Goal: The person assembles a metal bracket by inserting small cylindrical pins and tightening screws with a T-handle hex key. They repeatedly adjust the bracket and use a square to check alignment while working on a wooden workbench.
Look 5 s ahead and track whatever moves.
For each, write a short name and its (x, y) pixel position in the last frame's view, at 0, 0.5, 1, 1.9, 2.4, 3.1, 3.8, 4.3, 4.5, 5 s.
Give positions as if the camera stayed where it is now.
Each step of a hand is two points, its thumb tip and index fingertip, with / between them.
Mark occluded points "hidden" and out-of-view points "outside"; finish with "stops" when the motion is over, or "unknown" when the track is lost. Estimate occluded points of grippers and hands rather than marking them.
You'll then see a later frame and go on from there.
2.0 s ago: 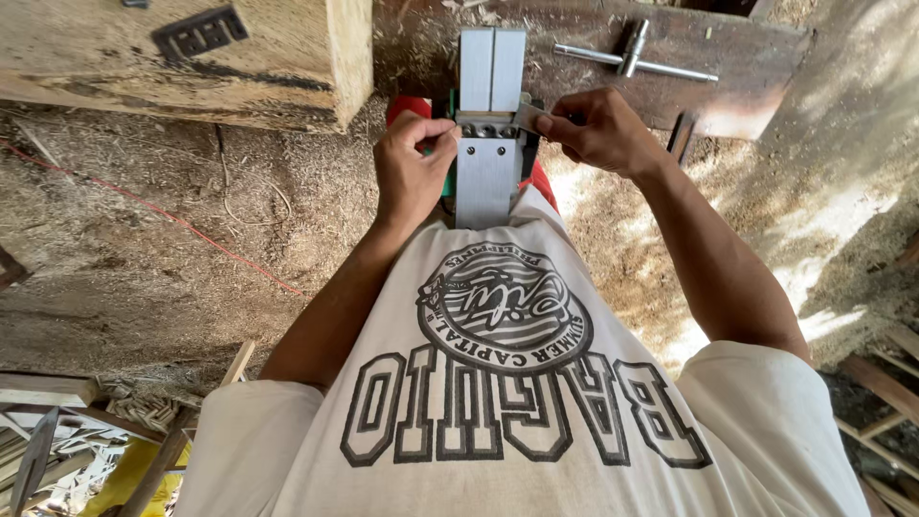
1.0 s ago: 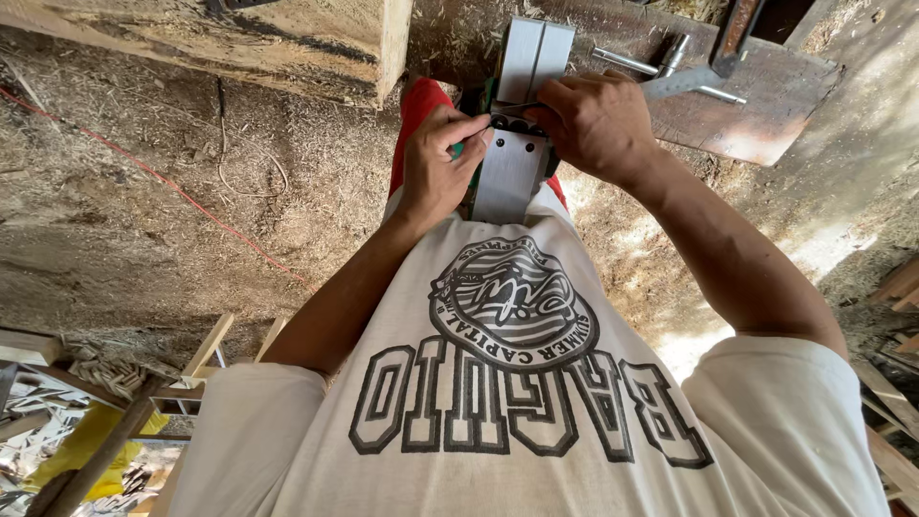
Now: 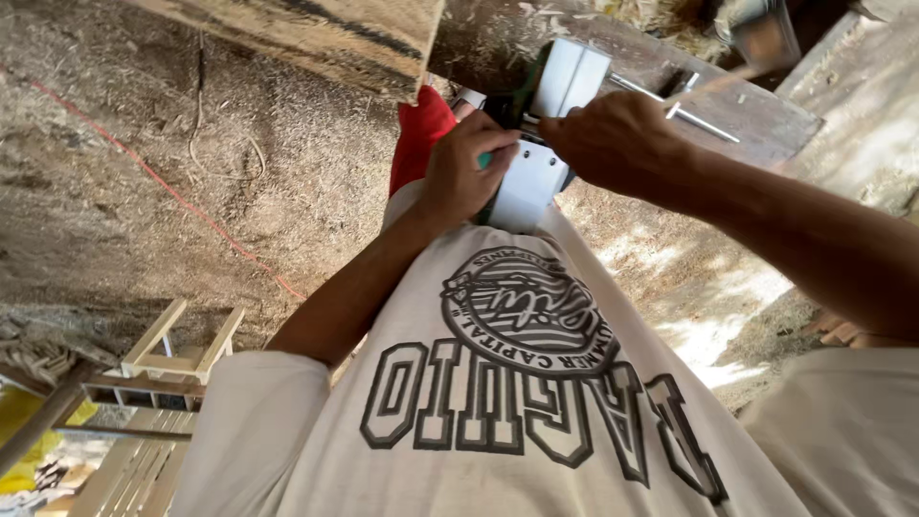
green and silver electric planer: (541, 149) (541, 145) (532, 148) (542, 153) (534, 152) (539, 150) (531, 148) (525, 146) (524, 144) (534, 126)
steel try square with dark handle: (722, 82) (728, 123) (715, 115) (723, 128) (706, 125) (724, 156) (732, 131) (759, 118) (747, 117) (745, 95)
slotted metal planer blade: (528, 125) (542, 119) (526, 116) (539, 123) (528, 119) (545, 127) (539, 125) (534, 123) (532, 120) (536, 107)
left hand: (515, 147)/(514, 134) (516, 129)/(510, 124) (496, 148)/(507, 121) (501, 156)/(522, 125) (498, 157)/(512, 132) (504, 139)/(511, 125) (501, 149)/(502, 120) (496, 143)/(498, 118) (495, 136)/(503, 110) (517, 119)/(521, 89)
right hand: (575, 141)/(572, 122) (564, 126)/(571, 123) (551, 118)/(568, 131) (553, 129)/(576, 138) (541, 124)/(564, 133) (584, 111)/(608, 137) (852, 138)/(850, 108) (906, 118)/(894, 92) (905, 48)/(882, 25) (658, 106)/(643, 85)

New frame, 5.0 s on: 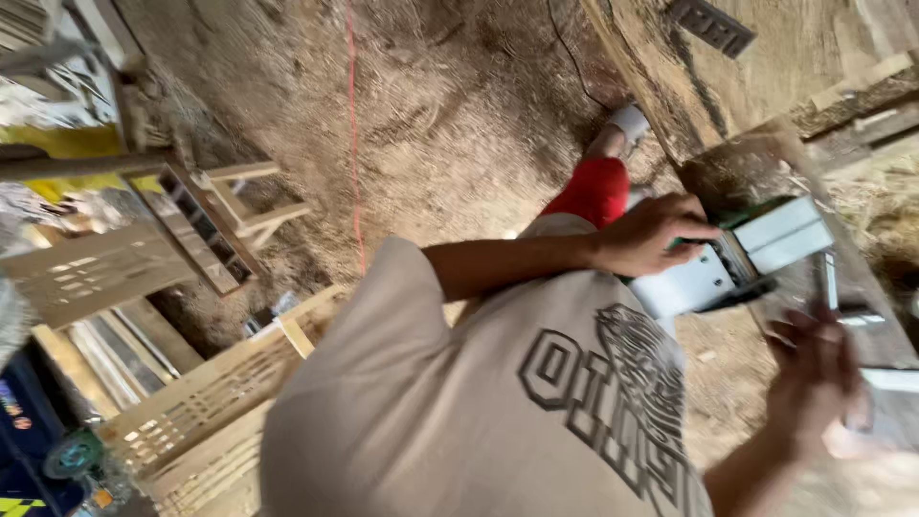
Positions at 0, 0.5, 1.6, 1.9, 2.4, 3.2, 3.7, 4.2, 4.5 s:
green and silver electric planer: (718, 267) (714, 275) (710, 267) (692, 258) (691, 247) (697, 235) stops
slotted metal planer blade: (735, 256) (735, 263) (751, 252) (721, 220) (657, 219) (733, 237) (727, 228) stops
left hand: (710, 252)/(735, 233) (688, 258)/(714, 236) (726, 229)/(726, 215) (691, 204)/(699, 200) (639, 202)/(647, 203) (719, 230)/(719, 216) (711, 214)/(706, 206) stops
right hand: (836, 333)/(829, 308) (715, 320)/(750, 299) (762, 325)/(777, 285) (721, 302)/(749, 294) (744, 283)/(752, 274) (746, 262)/(748, 259) (744, 256)/(750, 248) stops

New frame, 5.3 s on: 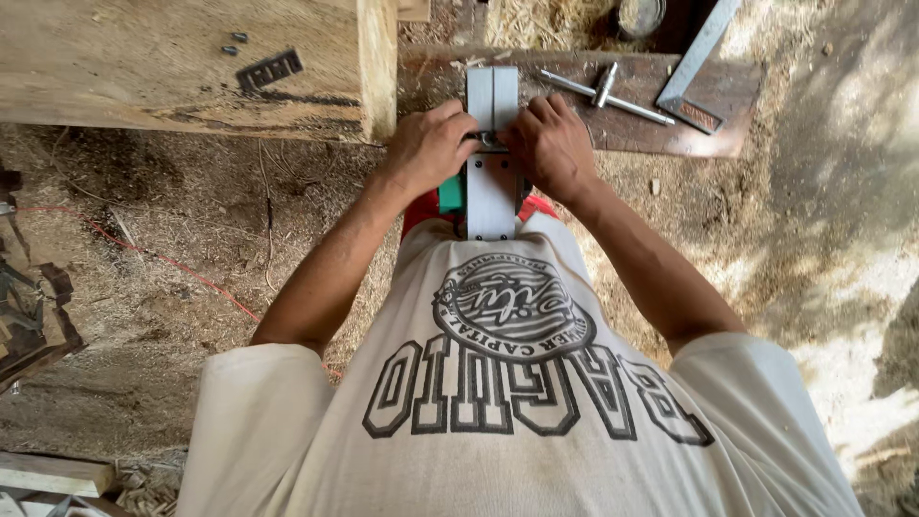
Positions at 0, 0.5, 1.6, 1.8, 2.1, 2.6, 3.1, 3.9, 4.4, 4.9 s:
left hand: (475, 147)/(467, 135) (471, 144)/(463, 141) (492, 137)/(451, 117) (498, 142)/(452, 118) (496, 141)/(454, 118) (487, 137)/(452, 119) (484, 137)/(450, 120) (474, 150)/(462, 134) (476, 150)/(461, 130) (472, 148)/(446, 125)
right hand: (505, 137)/(518, 131) (504, 140)/(508, 131) (515, 135)/(520, 129) (513, 137)/(515, 130) (512, 140)/(518, 130) (519, 138)/(523, 127) (534, 129)/(540, 117) (535, 145)/(529, 127) (534, 145)/(534, 130) (533, 149)/(532, 119)

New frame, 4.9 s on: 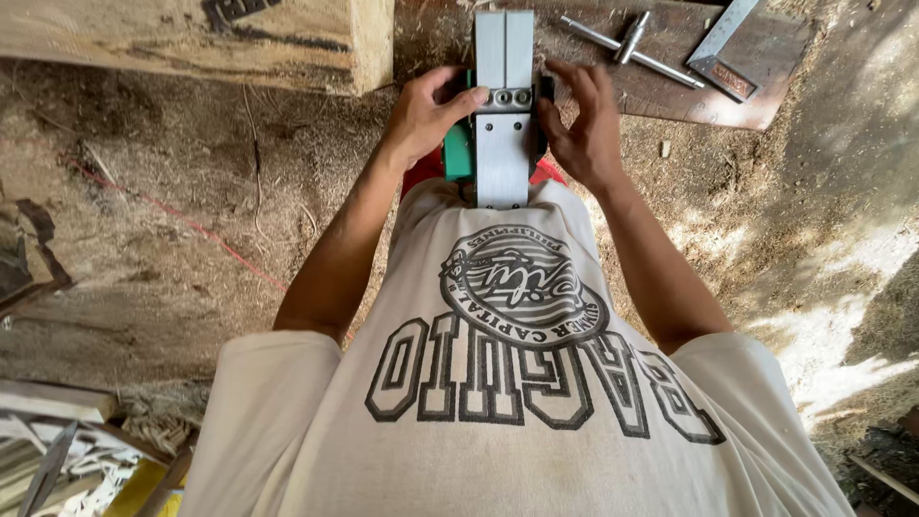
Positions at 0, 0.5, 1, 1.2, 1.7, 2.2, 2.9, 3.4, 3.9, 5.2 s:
green and silver electric planer: (503, 119) (507, 116) (516, 114) (512, 116) (509, 103) (507, 106) (514, 109) (520, 98) (514, 97) (510, 98)
steel try square with dark handle: (717, 34) (717, 34) (717, 34) (717, 34) outside (731, 47) (595, 123) (572, 104) (743, 39) (719, 60)
slotted metal planer blade: (507, 99) (506, 98) (524, 93) (520, 97) (518, 86) (506, 85) (506, 85) (518, 77) stops
left hand: (479, 97)/(450, 68) (489, 97)/(462, 68) (517, 99)/(470, 78) (515, 99)/(480, 76) (504, 89)/(492, 70) (491, 107)/(454, 57) (524, 84)/(514, 61) (494, 80)/(481, 101) (492, 76)/(475, 92) (492, 76)/(480, 61)
right hand: (546, 101)/(548, 66) (533, 90)/(535, 77) (557, 84)/(553, 73) (544, 97)/(539, 95) outside outside (609, 153)/(600, 155) (584, 137)/(574, 144) (734, 60)/(730, 75) (552, 93)/(554, 65)

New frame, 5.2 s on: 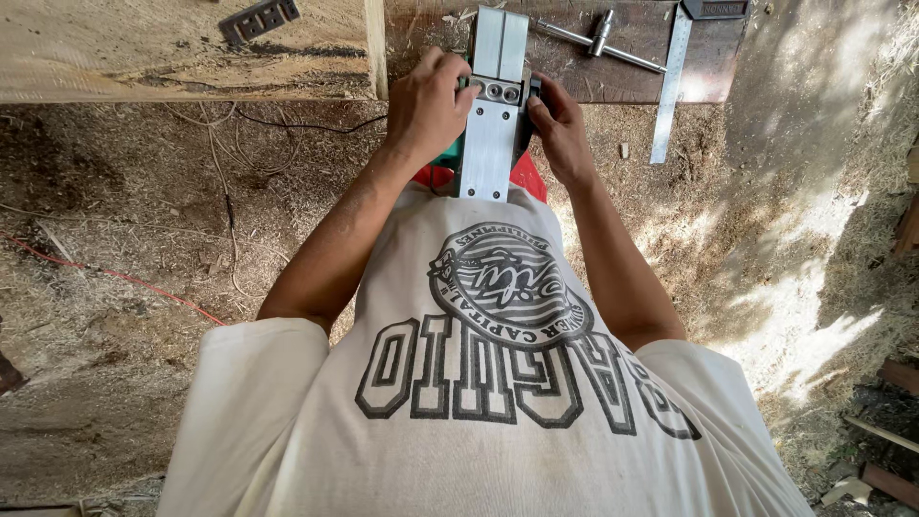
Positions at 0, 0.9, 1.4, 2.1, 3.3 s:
right hand: (531, 100)/(526, 77) (509, 92)/(531, 92) (512, 90)/(518, 93) (509, 93)/(523, 96) (538, 61)/(533, 86)

